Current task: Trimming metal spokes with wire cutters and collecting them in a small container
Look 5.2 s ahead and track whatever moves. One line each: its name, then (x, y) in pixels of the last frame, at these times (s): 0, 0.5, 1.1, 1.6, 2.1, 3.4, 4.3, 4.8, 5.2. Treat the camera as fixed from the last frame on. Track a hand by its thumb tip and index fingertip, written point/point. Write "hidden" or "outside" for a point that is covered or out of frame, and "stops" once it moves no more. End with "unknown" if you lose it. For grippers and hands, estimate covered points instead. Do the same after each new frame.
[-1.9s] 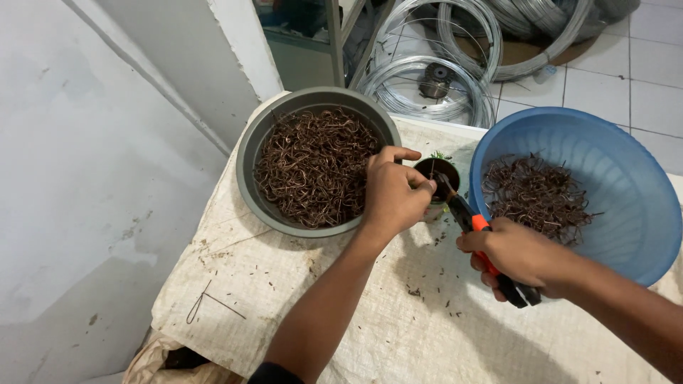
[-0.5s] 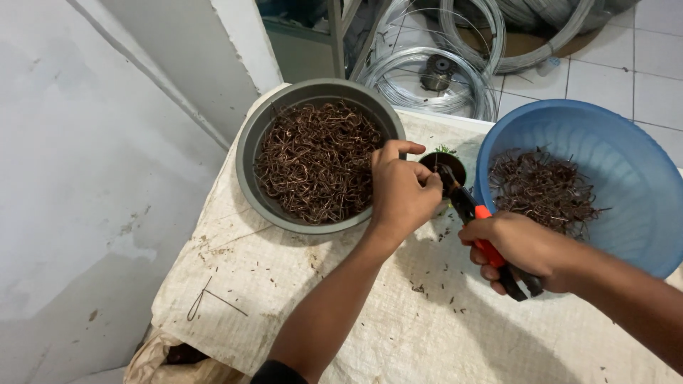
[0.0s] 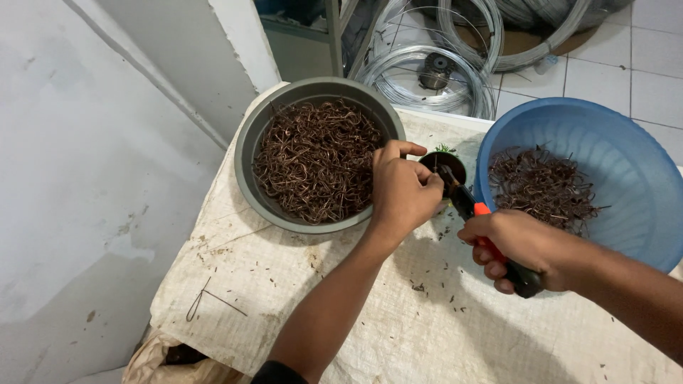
red and black wire cutters: (477, 219) (479, 224) (450, 224) (436, 243) (416, 248) (483, 276) stops
small brown metal wire spoke: (435, 171) (434, 168) (415, 138) (434, 139) (441, 146) (494, 183) hidden hidden hidden
left hand: (434, 178)/(434, 192) (432, 174)/(432, 190) (411, 150)/(411, 151) (431, 152)/(426, 147) (437, 158)/(432, 153) (487, 189)/(488, 179) (539, 199)/(536, 197) (555, 195)/(548, 190) (420, 150)/(419, 131)
right hand: (461, 234)/(482, 240) (462, 231)/(484, 249) (430, 239)/(424, 236) (426, 263)/(426, 217) (406, 276)/(412, 233) (509, 181)/(508, 181) (558, 210)/(550, 203) (556, 197)/(558, 188) (508, 195)/(504, 185)

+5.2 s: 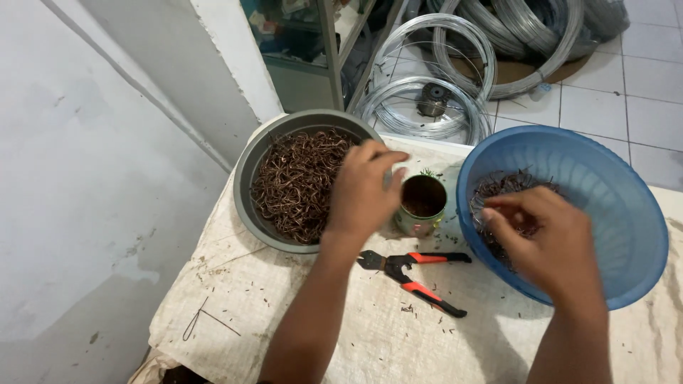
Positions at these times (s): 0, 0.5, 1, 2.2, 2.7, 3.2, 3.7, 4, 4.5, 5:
red and black wire cutters: (411, 274) (411, 274) (411, 274) (411, 274) (411, 274) (411, 274) (411, 274) (411, 274) (399, 268) (393, 269)
small brown metal wire spoke: hidden hidden hidden (408, 187) (440, 215) (453, 206) (446, 200) (439, 192) (434, 189) (419, 176)
left hand: (406, 173)/(405, 156) (357, 178)/(351, 165) (345, 163)/(338, 161) (404, 195)/(407, 175) (439, 231)/(440, 205) (446, 217)/(450, 202) (441, 209)/(440, 198) (434, 201)/(434, 190) (432, 199)/(430, 187) (418, 185)/(414, 177)
right hand: (488, 215)/(485, 205) (456, 215)/(455, 208) (455, 215)/(453, 208) (452, 212)/(449, 206) (448, 217)/(446, 215) (475, 203)/(475, 203) (451, 222)/(458, 202) (411, 271)/(422, 234) (417, 304)/(419, 253) (407, 299)/(414, 269)

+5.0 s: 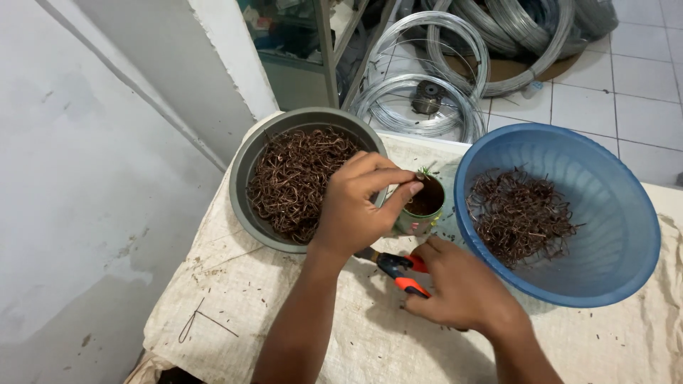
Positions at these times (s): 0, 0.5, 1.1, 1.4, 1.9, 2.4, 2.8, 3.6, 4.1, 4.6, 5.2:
red and black wire cutters: (401, 272) (468, 232) (458, 221) (443, 222) (439, 223) (442, 227) (442, 228) (444, 236) (447, 243) (447, 242) (451, 237)
small brown metal wire spoke: (420, 176) (406, 159) (413, 162) (413, 162) (417, 160) (419, 162) (420, 164) (418, 177) (422, 187) stops
left hand: (420, 185)/(415, 177) (407, 170)/(400, 161) (415, 174)/(408, 163) (414, 172)/(409, 164) (412, 173)/(412, 161) (416, 175)/(415, 164) (416, 174)/(417, 166) (418, 185)/(414, 184) (422, 195)/(418, 210) (422, 194)/(418, 206) (425, 195)/(422, 204)
right hand: (407, 298)/(414, 268) (498, 251)/(444, 239) (429, 266)/(437, 204) (432, 253)/(431, 231) (432, 254)/(433, 214) (441, 262)/(439, 248) (439, 259)/(434, 245) (432, 259)/(435, 264) (438, 267)/(439, 274) (436, 264)/(450, 268) (445, 258)/(457, 268)

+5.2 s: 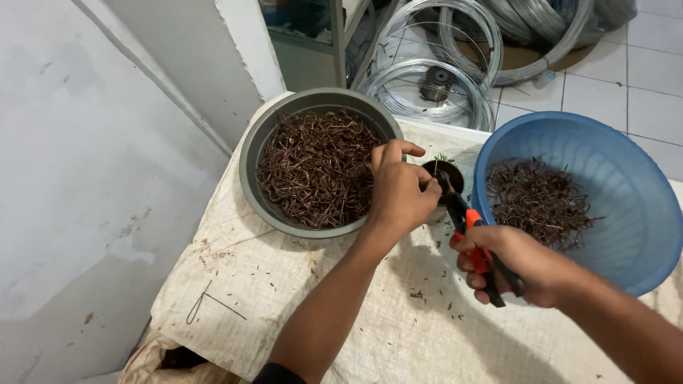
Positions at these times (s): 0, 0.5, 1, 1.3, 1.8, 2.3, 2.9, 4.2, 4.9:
red and black wire cutters: (467, 226) (463, 219) (464, 214) (466, 212) (467, 211) (460, 241) (419, 249) (437, 239) (437, 239)
small brown metal wire spoke: (435, 175) (433, 175) (432, 176) (433, 175) (432, 175) (429, 165) (428, 160) (439, 165) (475, 175)
left hand: (439, 182)/(436, 191) (435, 182)/(433, 190) (435, 183)/(432, 193) (435, 185)/(431, 196) (435, 182)/(431, 193) (429, 171)/(426, 173) (427, 170)/(423, 168) (435, 174)/(432, 166) (472, 185)/(468, 175)
right hand: (458, 247)/(470, 258) (467, 245)/(479, 247) (467, 245)/(486, 249) (466, 245)/(489, 247) (465, 233)/(488, 240) (453, 278)/(460, 272) (415, 269)/(430, 228) (469, 167)/(474, 157) (485, 164)/(480, 166)

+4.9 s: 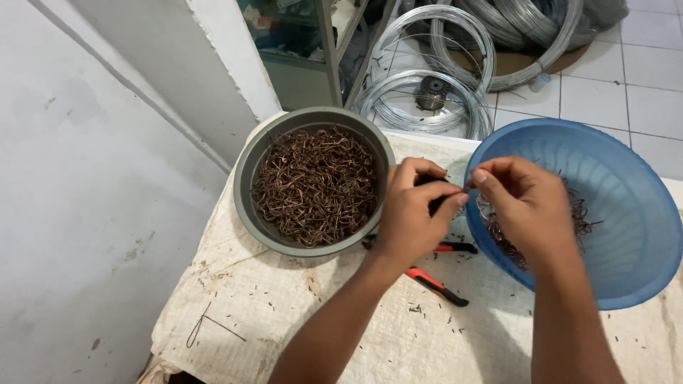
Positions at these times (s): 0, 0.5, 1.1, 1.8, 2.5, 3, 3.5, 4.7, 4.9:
small brown metal wire spoke: hidden hidden hidden hidden hidden (357, 159) (428, 197) (477, 215) (481, 217)
left hand: (464, 197)/(460, 187) (515, 243)/(509, 215) (522, 257)/(508, 231) (383, 183)/(384, 165) (346, 177)/(340, 177) (358, 169)/(355, 163) (429, 188)/(426, 182) (472, 228)/(469, 215) (475, 229)/(474, 217)
right hand: (477, 175)/(472, 177) (523, 194)/(519, 195) (521, 213)/(519, 215) (509, 201)/(514, 196) (464, 214)/(464, 212) (452, 222)/(450, 222) (432, 224)/(434, 214) (490, 204)/(489, 201) (495, 205)/(495, 202)

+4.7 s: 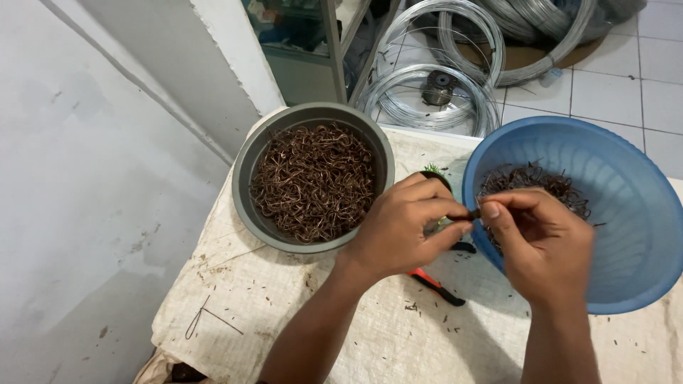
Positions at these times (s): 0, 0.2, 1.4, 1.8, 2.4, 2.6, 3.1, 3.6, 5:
red and black wire cutters: (429, 277) (429, 277) (411, 261) (408, 264) (430, 284) (455, 267) (450, 223) (437, 227) (442, 235)
small brown metal wire spoke: (475, 213) (479, 216) (429, 172) (420, 165) (388, 149) (388, 150) (408, 159) (411, 167) (427, 177)
left hand: (469, 227)/(466, 213) (471, 228)/(471, 215) (429, 183)/(422, 178) (420, 177)/(413, 169) (390, 159)/(388, 157) (390, 159)/(389, 155) (409, 170)/(405, 167) (408, 179)/(405, 186) (425, 187)/(419, 198)
right hand: (488, 203)/(487, 199) (493, 203)/(494, 200) (416, 298)/(428, 227) (396, 275)/(424, 257) (448, 301)/(437, 297) (483, 280)/(441, 258) (435, 261)/(432, 218) (424, 260)/(436, 213) (439, 260)/(436, 267)

